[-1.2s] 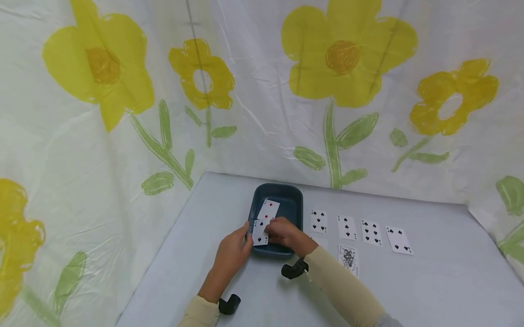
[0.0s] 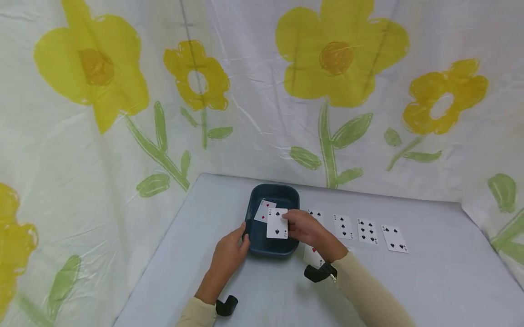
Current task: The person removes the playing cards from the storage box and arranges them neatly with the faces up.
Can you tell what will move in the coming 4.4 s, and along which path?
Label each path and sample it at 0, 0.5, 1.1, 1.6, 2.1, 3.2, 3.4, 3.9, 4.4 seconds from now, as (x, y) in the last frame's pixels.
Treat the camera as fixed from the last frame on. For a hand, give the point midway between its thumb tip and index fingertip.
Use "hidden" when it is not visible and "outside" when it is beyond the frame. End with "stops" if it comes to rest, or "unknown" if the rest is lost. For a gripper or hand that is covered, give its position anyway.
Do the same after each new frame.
two of spades card: (278, 223) (300, 226) (340, 238) (370, 249) (377, 260) (376, 265) (377, 265) (372, 265) (372, 265)
right hand: (277, 215) (300, 218) (339, 228) (368, 239) (375, 248) (378, 254) (382, 255) (386, 255) (377, 239)

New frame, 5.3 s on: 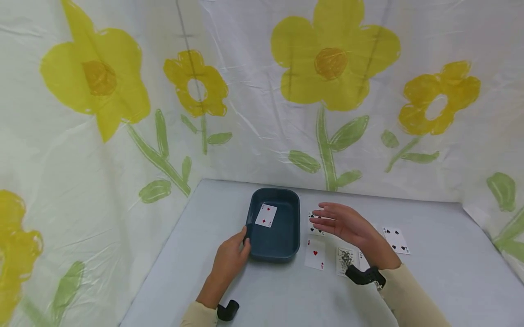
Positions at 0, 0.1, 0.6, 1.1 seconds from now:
right hand: (318, 206) (310, 206) (287, 208) (277, 207)

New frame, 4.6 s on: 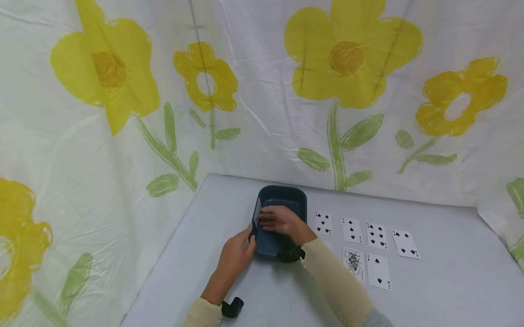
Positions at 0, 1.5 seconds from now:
two of diamonds card: (258, 214) (271, 205)
right hand: (257, 211) (274, 205)

